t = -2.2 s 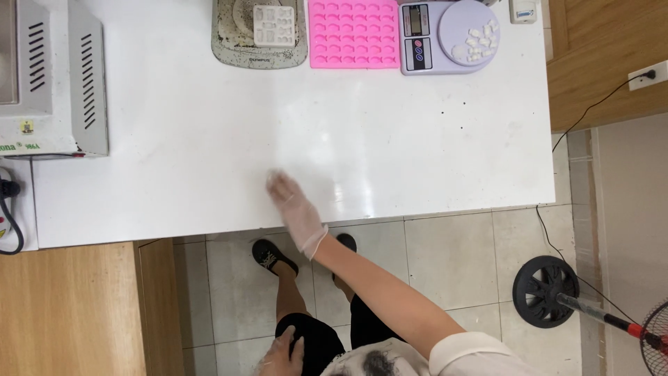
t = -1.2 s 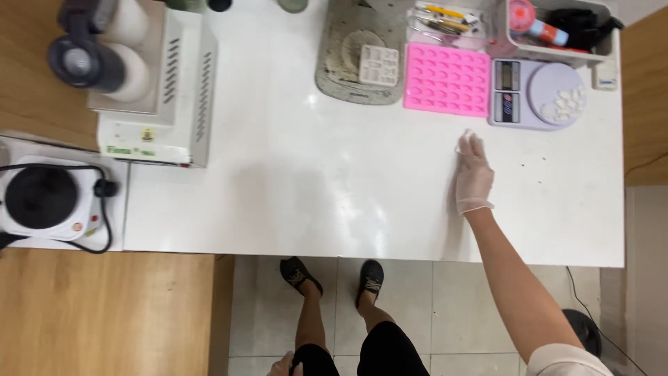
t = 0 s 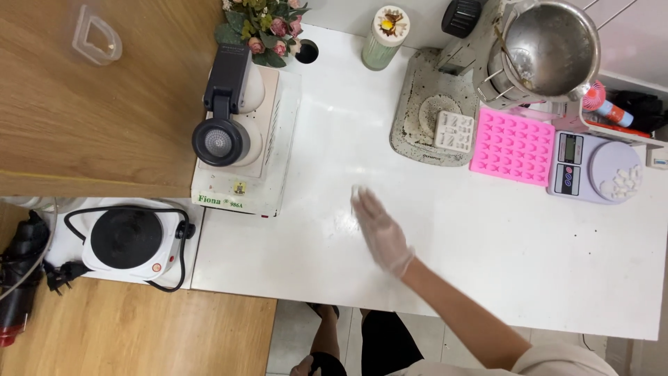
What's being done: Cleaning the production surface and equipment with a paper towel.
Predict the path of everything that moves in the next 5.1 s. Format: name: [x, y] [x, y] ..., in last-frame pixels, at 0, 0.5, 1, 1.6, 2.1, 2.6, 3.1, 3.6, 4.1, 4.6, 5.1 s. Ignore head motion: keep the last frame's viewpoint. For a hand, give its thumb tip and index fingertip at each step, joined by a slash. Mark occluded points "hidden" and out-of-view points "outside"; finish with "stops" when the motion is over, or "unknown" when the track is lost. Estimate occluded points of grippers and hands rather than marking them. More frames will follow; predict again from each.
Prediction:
white paper towel: [358, 194] [341, 105] [286, 205] [345, 187] [218, 350] [306, 312] [250, 223] [224, 339] [324, 291] [493, 315] outside
left hand: [319, 352]/[311, 344] outside/[315, 365] outside outside outside outside outside outside outside outside outside
right hand: [386, 216]/[351, 198] [352, 123]/[335, 117] [303, 222]/[278, 212] [350, 210]/[336, 184] [249, 347]/[208, 371] [316, 329]/[289, 318] [272, 238]/[241, 229] [253, 349]/[217, 355] [338, 314]/[314, 300] [497, 334]/[493, 308] outside/[548, 370]

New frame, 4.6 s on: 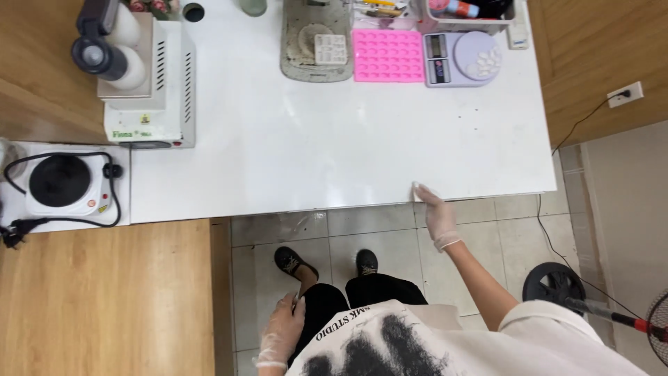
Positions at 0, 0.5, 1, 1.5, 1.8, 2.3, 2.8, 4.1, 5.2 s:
white paper towel: [415, 189] [442, 208] [395, 266] [368, 259] [394, 262] [383, 254] [318, 249] hidden hidden
black handheld fan: [96, 40] [96, 40] [96, 40] [96, 40] [96, 40] [96, 40] [96, 40] [96, 40] [215, 33]
clear plastic bag: [300, 223] [300, 223] [300, 223] [300, 223] [300, 223] [309, 225] [311, 242] [289, 237] hidden
left hand: [302, 300]/[293, 292] [422, 223]/[423, 219] [385, 260]/[380, 259] [344, 255]/[348, 258] [316, 233]/[307, 213] [327, 255]/[319, 249] [341, 280]/[336, 271] [213, 160]/[184, 154] [128, 23]/[111, 12]
right hand: [422, 203]/[414, 184] [457, 214]/[446, 196] [419, 270]/[405, 269] [372, 264]/[373, 264] [396, 265]/[397, 266] [385, 256]/[385, 255] [321, 253]/[322, 235] [358, 153]/[349, 130] [212, 32]/[219, 55]

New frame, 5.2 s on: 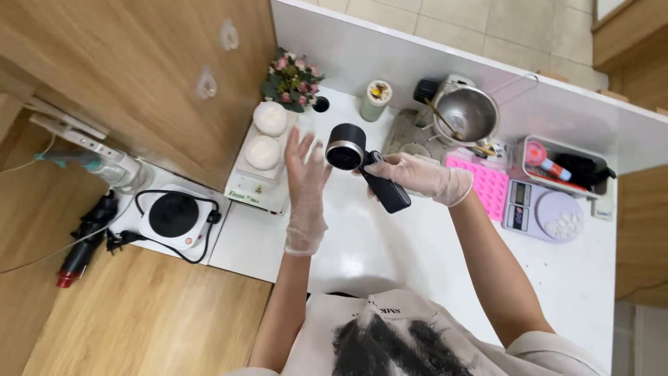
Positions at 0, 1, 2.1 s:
black handheld fan: [367, 167] [441, 203] [436, 218]
left hand: [313, 155]/[294, 131] [414, 168]/[402, 150] [406, 179]/[399, 166]
right hand: [369, 170]/[359, 179] [436, 211]/[427, 215] [430, 222]/[423, 227]

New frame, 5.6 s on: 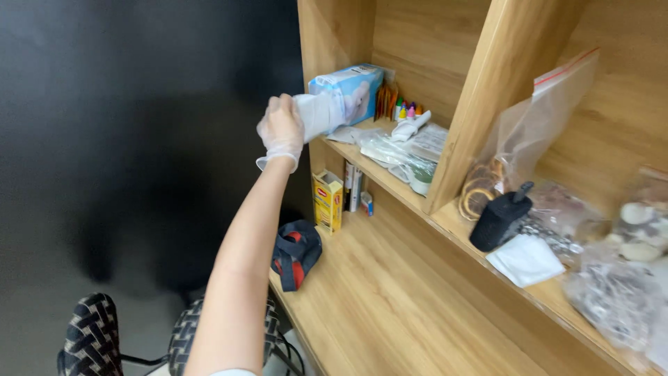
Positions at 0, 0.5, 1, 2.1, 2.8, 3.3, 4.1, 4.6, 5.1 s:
white paper towel: [316, 113] [433, 344] outside hidden hidden hidden hidden hidden hidden
left hand: [293, 103]/[290, 104] [418, 284]/[443, 297] outside unknown

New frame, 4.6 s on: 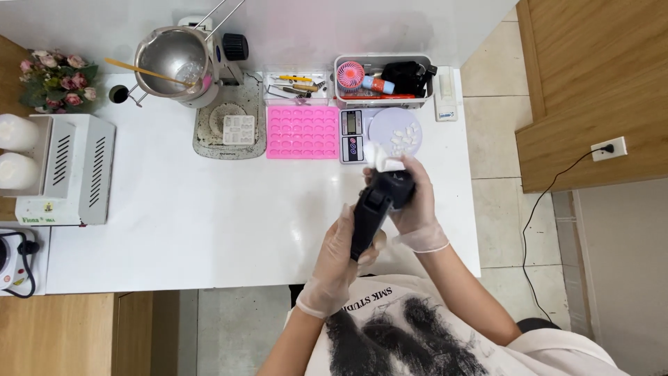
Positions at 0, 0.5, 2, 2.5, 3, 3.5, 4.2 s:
white paper towel: [380, 158] [403, 154] [451, 141] [396, 173] [385, 177] [386, 148] [411, 124]
black handheld fan: [378, 204] [388, 205] [400, 204] [362, 191] [374, 215] [380, 196] [391, 161]
left hand: [347, 206]/[379, 209] [362, 198]/[386, 190] [390, 245]/[389, 204] [336, 201]/[364, 192] [343, 198]/[377, 210] unknown
right hand: [404, 158]/[375, 166] [424, 181]/[414, 146] [471, 158]/[463, 129] [417, 188]/[404, 189] [421, 191]/[398, 177] [426, 142]/[389, 151] [410, 134]/[406, 92]

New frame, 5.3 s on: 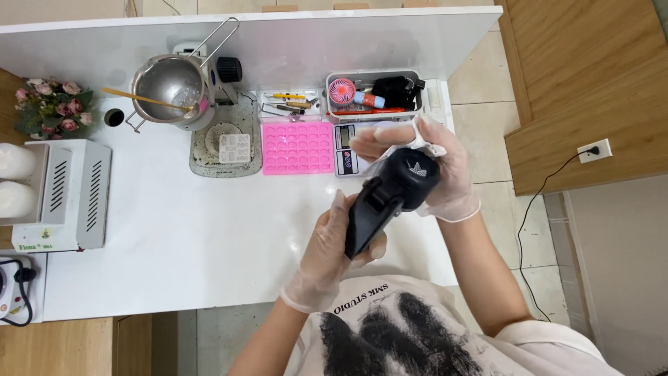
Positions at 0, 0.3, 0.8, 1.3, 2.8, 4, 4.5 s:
white paper towel: [415, 139] [450, 154] [443, 165] [428, 165] [414, 160] [395, 168] [408, 170]
black handheld fan: [386, 196] [383, 186] [390, 184] [382, 188] [377, 190] stops
left hand: [338, 193]/[386, 202] [331, 198]/[386, 210] [344, 186]/[385, 218] [344, 187]/[382, 201] [353, 199]/[379, 203] [379, 224]/[370, 168] [374, 220]/[379, 169]
right hand: [414, 128]/[374, 157] [455, 147]/[406, 116] [413, 157]/[420, 118] [384, 181]/[393, 122] [378, 175]/[384, 122] [399, 157]/[406, 105] [405, 150]/[429, 138]

